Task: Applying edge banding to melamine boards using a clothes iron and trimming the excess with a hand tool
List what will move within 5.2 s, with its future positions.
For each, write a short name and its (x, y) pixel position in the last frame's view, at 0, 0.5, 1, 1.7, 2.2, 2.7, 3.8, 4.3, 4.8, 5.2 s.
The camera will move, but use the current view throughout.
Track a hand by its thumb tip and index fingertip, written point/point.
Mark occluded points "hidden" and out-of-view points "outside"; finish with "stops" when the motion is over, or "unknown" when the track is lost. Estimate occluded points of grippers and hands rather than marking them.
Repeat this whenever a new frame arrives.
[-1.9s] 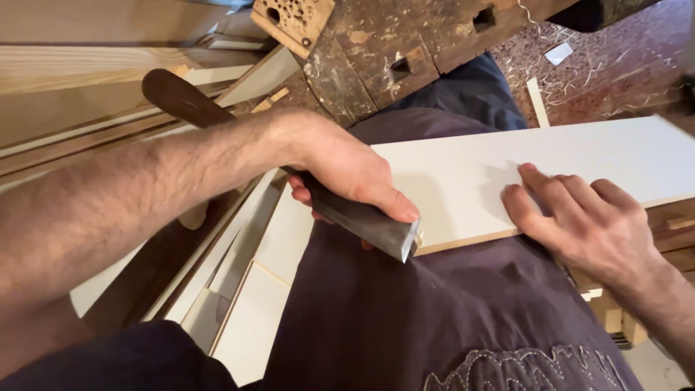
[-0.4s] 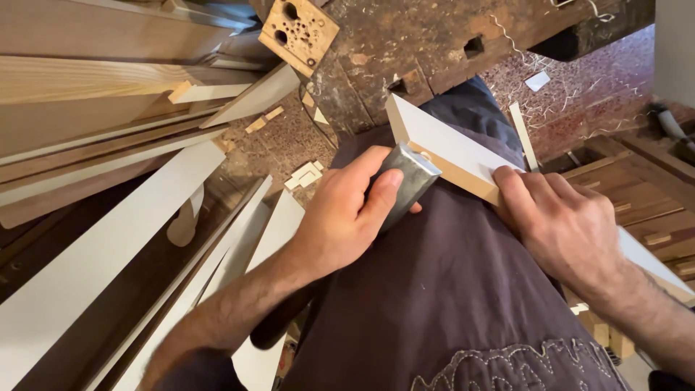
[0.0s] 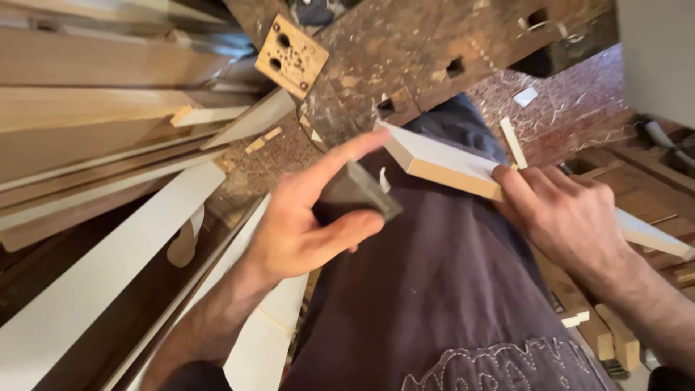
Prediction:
wide chisel with dark wooden handle: (345, 201) (367, 236) (352, 213) (423, 226) (397, 220) (413, 212) (345, 201) (368, 188) (353, 131) (403, 235)
white melamine board: (521, 190) (529, 194) outside (545, 79) (494, 131) (499, 141) (551, 200) (556, 207) (558, 172) (526, 194)
left hand: (384, 220)/(379, 154) (400, 256)/(409, 166) (389, 217)/(399, 161) (457, 225)/(491, 139) (420, 206)/(425, 132) (438, 217)/(454, 150) (361, 193)/(355, 180) (394, 182)/(386, 162) (371, 60)/(366, 55) (428, 198)/(434, 180)
right hand: (495, 189)/(507, 176) (506, 192)/(511, 181) (649, 164)/outside (636, 199)/(650, 145) (598, 240)/(595, 192) (534, 95)/(511, 69) (549, 155)/(554, 142) (538, 168)/(549, 159) (555, 174)/(620, 151) (513, 209)/(550, 201)

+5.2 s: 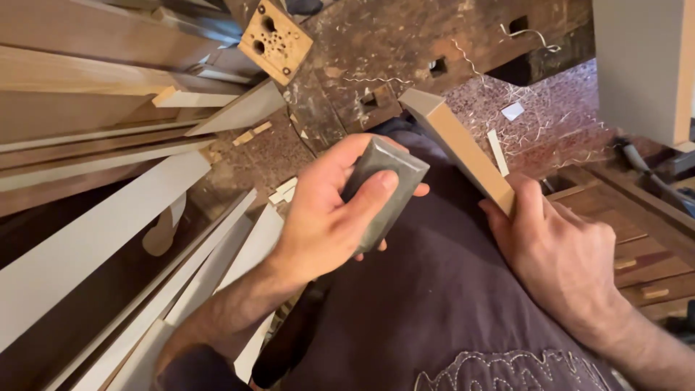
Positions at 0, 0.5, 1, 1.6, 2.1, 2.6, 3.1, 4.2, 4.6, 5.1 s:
wide chisel with dark wooden handle: (369, 212) (365, 214) (364, 219) (409, 245) (417, 232) (355, 252) (328, 208) (316, 203) (341, 115) (371, 248)
white melamine board: (500, 190) (487, 206) (480, 216) (464, 207) (479, 219) (507, 166) (530, 161) (523, 189) (518, 202) (516, 201)
left hand: (395, 173)/(404, 159) (392, 170)/(404, 161) (401, 189)/(386, 207) (440, 255)/(471, 204) (462, 245)/(436, 231) (381, 257)/(380, 220) (349, 172)/(356, 166) (344, 185)/(344, 193) (382, 60)/(396, 64) (398, 204)/(422, 191)
right hand: (486, 205)/(521, 198) (477, 217)/(505, 207) (467, 233)/(485, 209) (453, 241)/(471, 197) (480, 161)/(476, 157) (533, 147)/(562, 162) (570, 137)/(610, 171) (534, 184)/(576, 153) (529, 205)/(583, 179) (516, 228)/(547, 224)

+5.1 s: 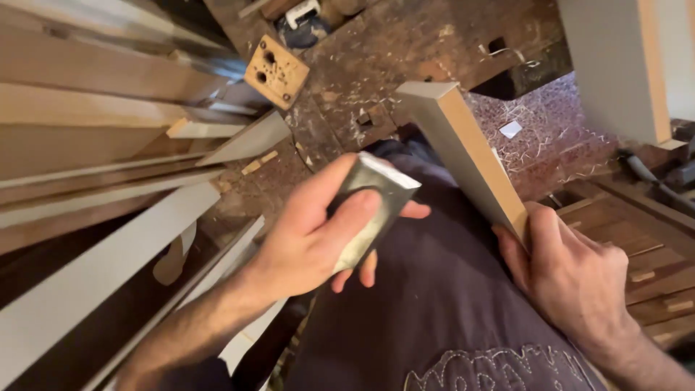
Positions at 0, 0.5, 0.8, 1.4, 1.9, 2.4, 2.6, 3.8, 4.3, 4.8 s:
wide chisel with dark wooden handle: (353, 234) (337, 212) (334, 213) (291, 248) (301, 251) (314, 247) (315, 237) (294, 219) (304, 223) (313, 206)
white melamine board: (500, 201) (474, 224) (473, 227) (480, 227) (452, 225) (466, 221) (478, 220) hidden hidden outside
left hand: (374, 193)/(397, 183) (364, 165)/(378, 172) (364, 167)/(375, 174) (340, 218)/(329, 249) (376, 248)/(308, 268) (389, 248)/(322, 254) (396, 230)/(331, 251) (281, 157)/(336, 169) (286, 165)/(341, 175) (303, 143)/(354, 160)
right hand: (502, 227)/(531, 221) (475, 232)/(503, 232) (472, 236)/(500, 235) (485, 244)/(486, 238) (498, 247)/(487, 231) (500, 237)/(486, 243) (519, 236)/(498, 240) unknown

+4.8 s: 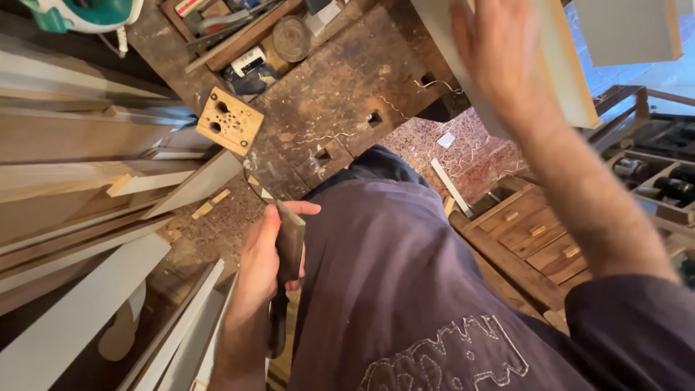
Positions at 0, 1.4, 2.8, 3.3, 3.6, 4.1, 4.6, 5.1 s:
wide chisel with dark wooden handle: (288, 261) (295, 250) (329, 249) (247, 290) (258, 283) (257, 243) (167, 243) (238, 298)
white melamine board: (451, 43) (470, 103) stops
white melamine board: (628, 29) (628, 29) outside (436, 223) (417, 232) (402, 238) (413, 236) (376, 248)
left hand: (270, 204)/(318, 209) (280, 197)/(320, 202) (317, 215)/(323, 212) (250, 262)/(241, 280) (262, 257)/(253, 267) (260, 219)/(260, 227) (142, 198)/(174, 180) (246, 269)/(266, 249)
right hand: (461, 4)/outside (418, 186)/(417, 183) outside (492, 184)/(496, 180) (471, 200)/(474, 196) (457, 205)/(465, 193) (491, 248)/(503, 204) (435, 281)/(438, 246)

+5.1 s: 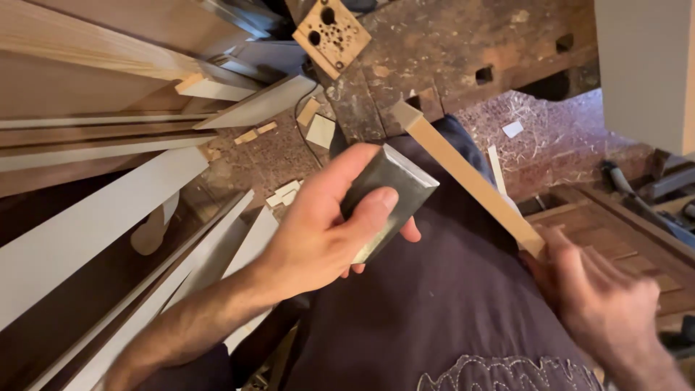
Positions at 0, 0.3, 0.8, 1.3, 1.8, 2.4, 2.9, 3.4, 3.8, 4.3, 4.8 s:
wide chisel with dark wooden handle: (369, 223) (361, 205) (362, 193) (364, 195) (385, 218) (469, 216) (467, 233) (385, 241) (338, 232) (359, 214) (345, 206)
white melamine board: (505, 212) (496, 206) (499, 203) (502, 209) (501, 198) (503, 178) (538, 168) (496, 153) (513, 147) (529, 154) (517, 155)
left hand: (392, 192)/(411, 176) (386, 177)/(401, 162) (389, 158)/(398, 147) (393, 168)/(400, 176) (421, 251)/(443, 173) (522, 222)/(470, 206) (520, 248)/(479, 215) (421, 252)/(435, 213) (348, 191)/(364, 181) (373, 173)/(383, 165) (368, 183)/(361, 198)
right hand: (537, 267)/(554, 230) (533, 254)/(536, 228) (538, 251)/(544, 225) (535, 249)/(539, 217) (524, 252)/(531, 214) (537, 289)/(522, 223) (500, 135)/(496, 148) (488, 117)/(508, 131) (550, 118)/(578, 122) (558, 119)/(605, 142) (538, 148)/(592, 142)

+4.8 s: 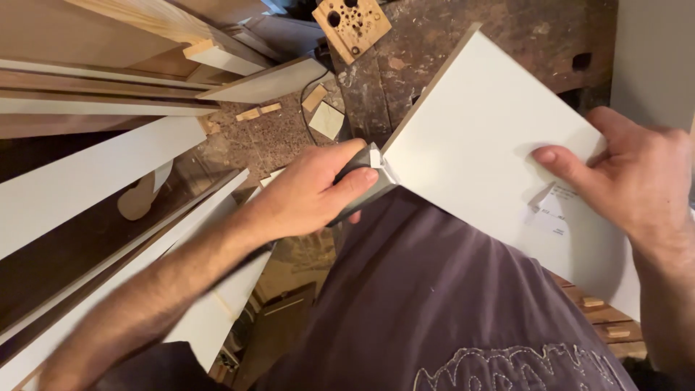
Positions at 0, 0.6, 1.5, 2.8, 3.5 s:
wide chisel with dark wooden handle: (347, 195) (407, 122) (450, 187) (393, 192) (351, 201)
white melamine board: (521, 168) (538, 198) (536, 188) (517, 211) (512, 234)
left hand: (373, 177)/(364, 191) (438, 97)/(431, 113) (495, 139)/(501, 141) (432, 171)/(411, 201) (432, 209)/(398, 230)
right hand: (540, 166)/(592, 166) (531, 201)/(588, 178) (520, 201)/(565, 219) (507, 218)/(518, 217) (526, 245)/(511, 236)

